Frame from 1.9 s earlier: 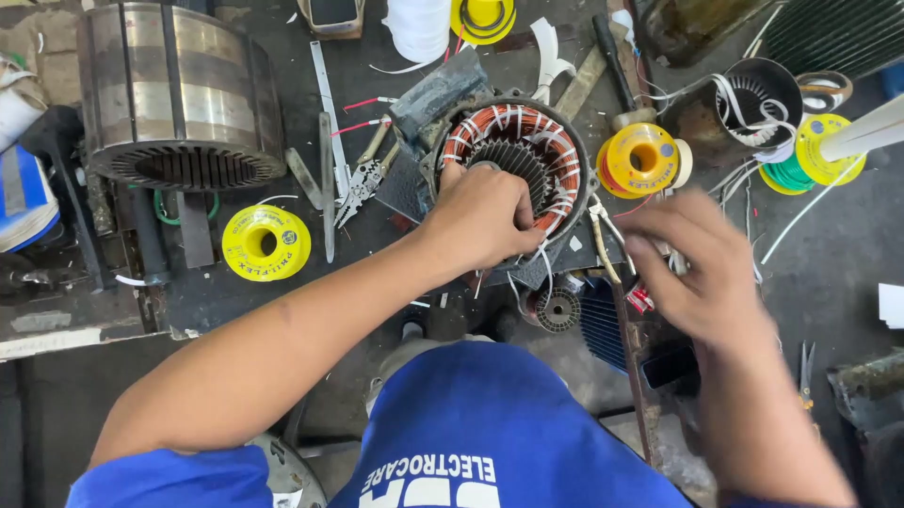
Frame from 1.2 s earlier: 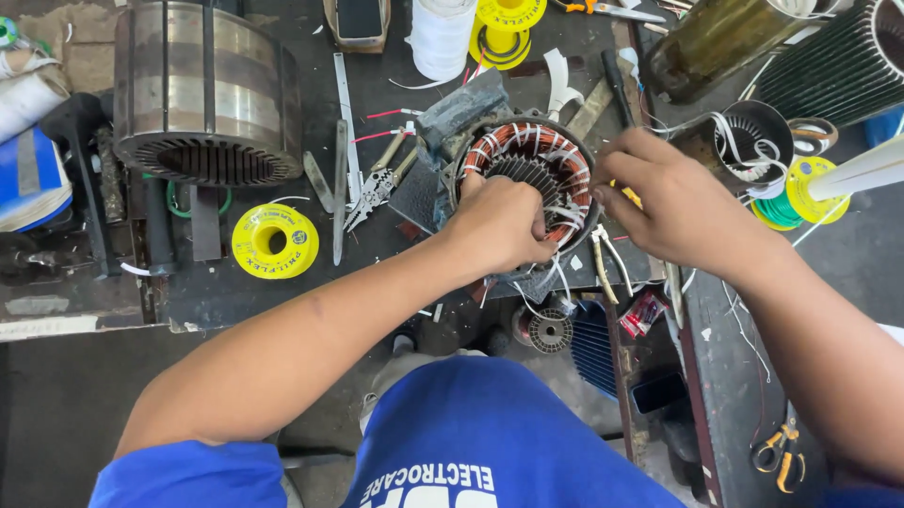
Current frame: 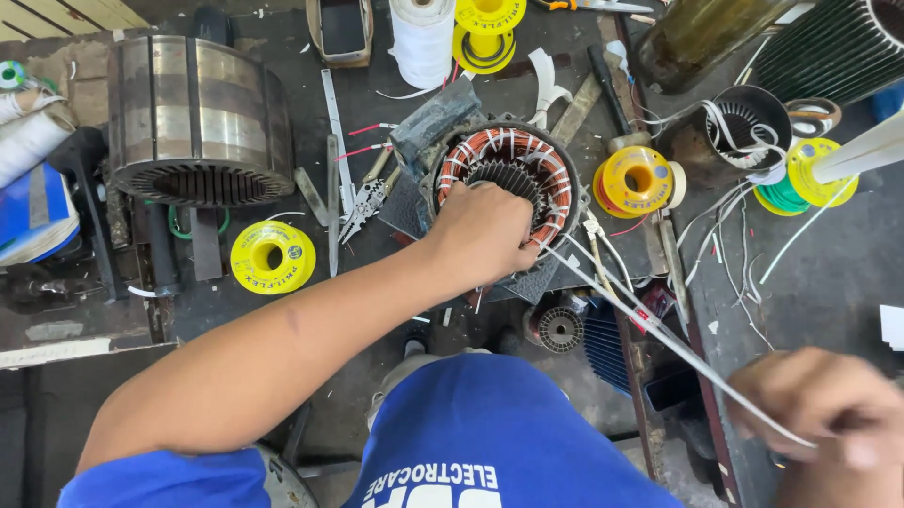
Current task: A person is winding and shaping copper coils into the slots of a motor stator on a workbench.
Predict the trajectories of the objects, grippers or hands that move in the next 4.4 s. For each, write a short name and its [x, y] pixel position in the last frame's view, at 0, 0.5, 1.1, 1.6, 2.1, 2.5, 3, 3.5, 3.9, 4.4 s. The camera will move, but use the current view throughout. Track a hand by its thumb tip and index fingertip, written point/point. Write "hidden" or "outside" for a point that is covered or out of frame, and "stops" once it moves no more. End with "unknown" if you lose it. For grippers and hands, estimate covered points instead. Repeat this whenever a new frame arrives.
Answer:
white lacing cord: [657, 332] [599, 329] [562, 285] [605, 336] [487, 179] [491, 179] [489, 173] [535, 240] [562, 279] [568, 271]
left hand: [532, 244]/[503, 249] [536, 248]/[502, 250] [533, 245]/[515, 243] [531, 246]/[514, 242] [531, 240]/[519, 240] [526, 248]/[515, 239] [523, 249]/[509, 242] [515, 250]/[502, 235] [541, 242]/[513, 248] [549, 243]/[521, 249]
right hand: [844, 454]/[799, 458] [630, 276]/[612, 231] [556, 255]/[564, 252] [570, 230]/[590, 222] [479, 156]/[514, 151] [488, 149]/[520, 151] [486, 141]/[515, 142] [559, 244]/[628, 266] [586, 312]/[619, 333] [617, 295]/[657, 319]

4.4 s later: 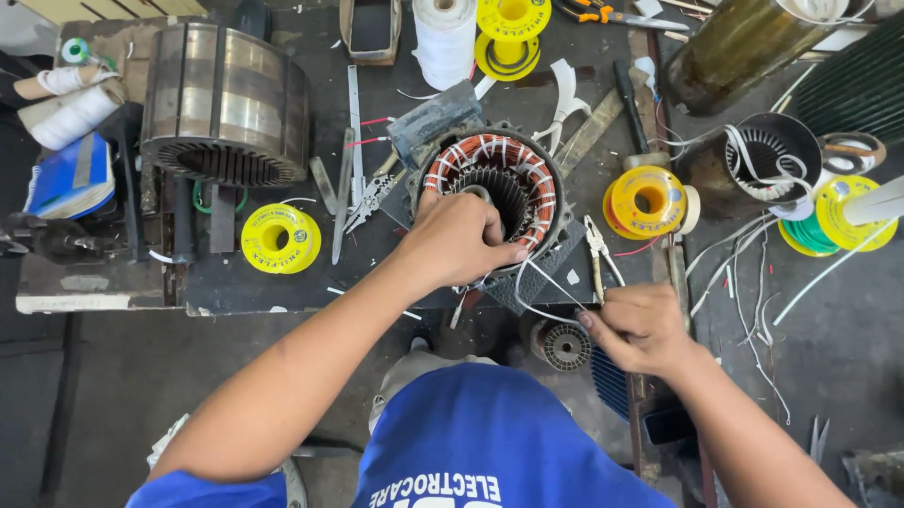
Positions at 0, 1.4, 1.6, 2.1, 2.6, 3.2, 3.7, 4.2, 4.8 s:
white lacing cord: [537, 282] [515, 293] [517, 287] [500, 281] [658, 315] [537, 288] [525, 261] [479, 180] [516, 267]
left hand: [520, 253]/[493, 256] [501, 257]/[480, 251] [505, 259]/[482, 242] [498, 256]/[478, 245] [503, 256]/[474, 260] [497, 254]/[474, 250] [497, 258]/[474, 251] [498, 256]/[483, 244] [491, 266]/[477, 242]
right hand: [580, 312]/[621, 341] [509, 239]/[515, 229] [511, 242]/[515, 232] [517, 232]/[503, 228] [866, 432]/[846, 366] [506, 231]/[513, 219] [500, 220]/[542, 204] [470, 147]/[510, 153] [524, 280]/[578, 312]

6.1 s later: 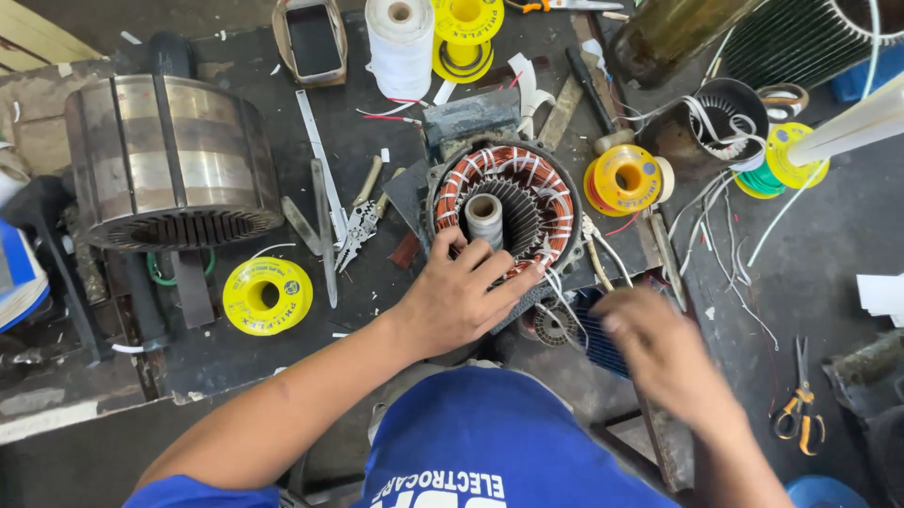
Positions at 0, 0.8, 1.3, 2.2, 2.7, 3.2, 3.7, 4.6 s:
white lacing cord: [562, 303] [542, 287] [549, 281] [533, 304] [552, 302] [539, 172] [687, 296] [535, 268]
left hand: [515, 290]/[539, 267] [501, 284]/[520, 267] [505, 283]/[525, 266] [512, 292]/[529, 271] [515, 298]/[535, 268] stops
right hand: [605, 321]/[592, 322] [557, 254]/[563, 243] [543, 232]/[549, 231] [543, 261]/[543, 250] [541, 265]/[550, 238] [542, 16]/[548, 63] [859, 345]/[849, 320] [550, 264]/[555, 263]

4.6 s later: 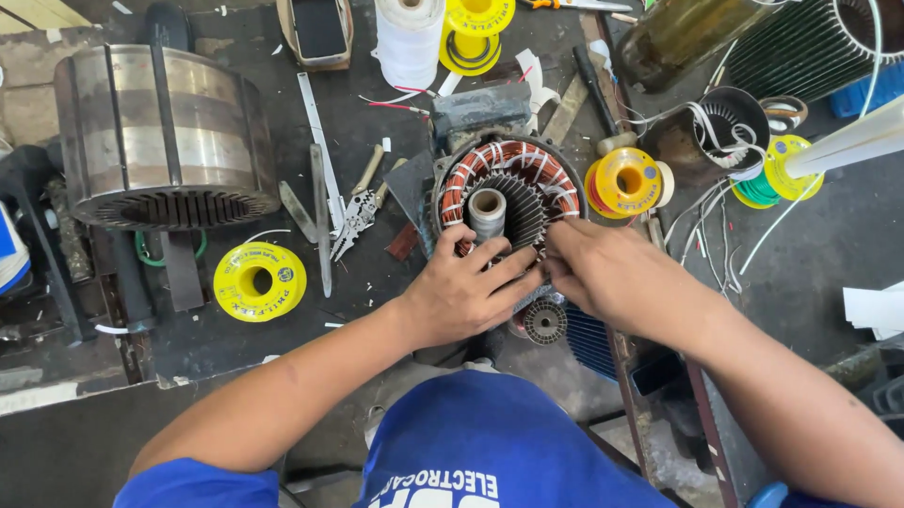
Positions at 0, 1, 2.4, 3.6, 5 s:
white lacing cord: [544, 268] [575, 274] [557, 292] [554, 256] [565, 274]
left hand: [516, 288]/[546, 270] [519, 280]/[548, 260] [524, 281]/[548, 262] [529, 279]/[550, 256] [539, 280]/[563, 252]
right hand: [559, 265]/[564, 264] [587, 281]/[588, 274] [571, 273]/[573, 264] [500, 172]/[547, 180] [590, 300]/[621, 320]

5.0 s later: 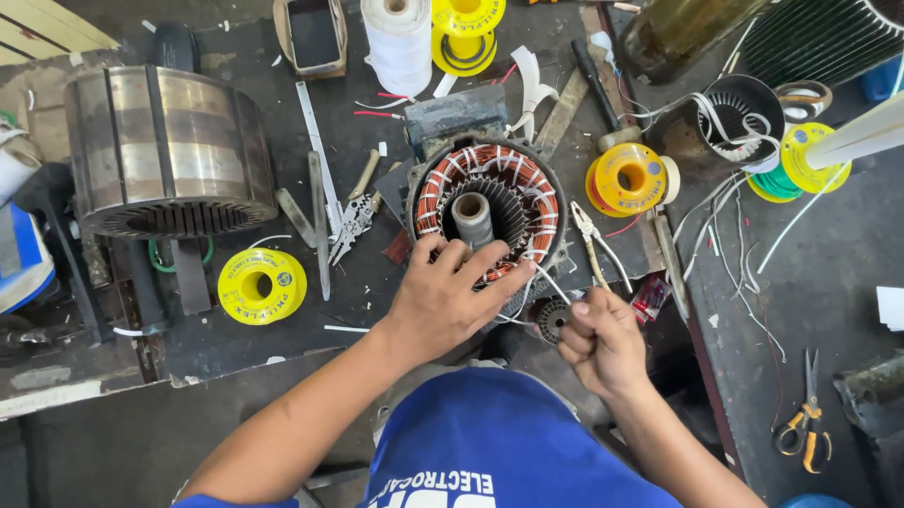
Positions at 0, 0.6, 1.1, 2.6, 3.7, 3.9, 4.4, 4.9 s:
white lacing cord: [548, 279] [541, 291] [538, 280] [673, 316] [560, 271] [562, 265] [555, 272] [547, 276]
flat pale wooden stick: [671, 265] [671, 265] [671, 265] [671, 265] [671, 265] [671, 265] [670, 255] [668, 245]
left hand: [509, 288]/[532, 259] [504, 290]/[531, 265] [499, 287]/[523, 265] [505, 283]/[521, 268] [491, 268]/[512, 258] [492, 267]/[512, 258] [495, 266]/[514, 259] [512, 285]/[533, 263]
right hand: [572, 306]/[606, 327] [523, 256]/[529, 246] [536, 253]/[545, 256] outside/[900, 418] [550, 296]/[549, 296] [575, 275]/[577, 266] [567, 256]/[564, 245] [647, 278]/[652, 265]

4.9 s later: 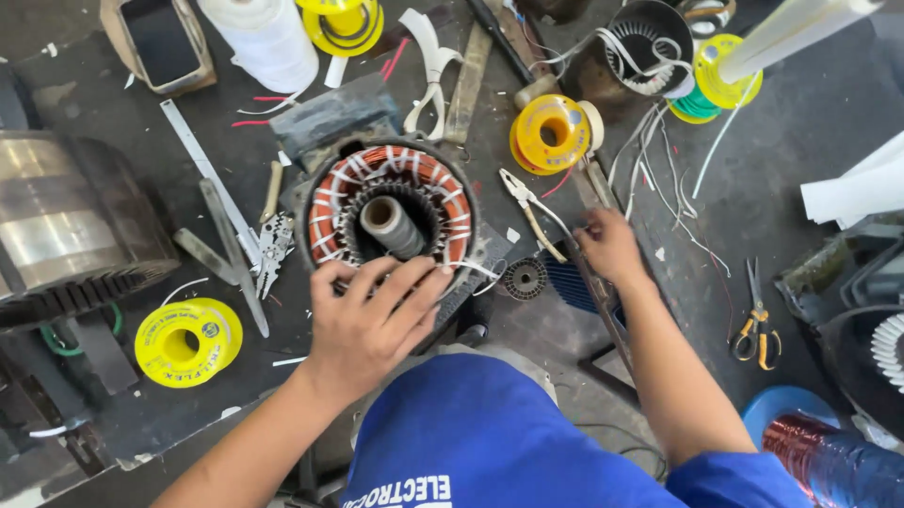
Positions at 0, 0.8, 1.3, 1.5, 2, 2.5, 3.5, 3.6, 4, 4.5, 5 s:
motor stator with copper windings: [390, 220] [380, 221] [389, 224] [375, 217] [371, 219] [404, 209] [368, 210] stops
flat pale wooden stick: [600, 190] [637, 153] [630, 192] [616, 194] [628, 203] [654, 167] [482, 209] [479, 224] [510, 308] [543, 214] [530, 209]
left hand: [429, 300]/[445, 272] [419, 287]/[436, 273] [442, 304]/[443, 275] [418, 307]/[413, 269] [409, 299]/[404, 263] [443, 286]/[454, 254] [396, 278]/[414, 262] stops
right hand: [587, 228]/[589, 214] [673, 135]/[669, 112] [629, 180]/[637, 158] [627, 199]/[638, 163] [665, 178]/[643, 172] [663, 132]/[654, 148] [403, 280]/[421, 314] [407, 289]/[425, 322] [439, 337]/[449, 335] [520, 224]/[511, 211] [515, 217]/[496, 211]

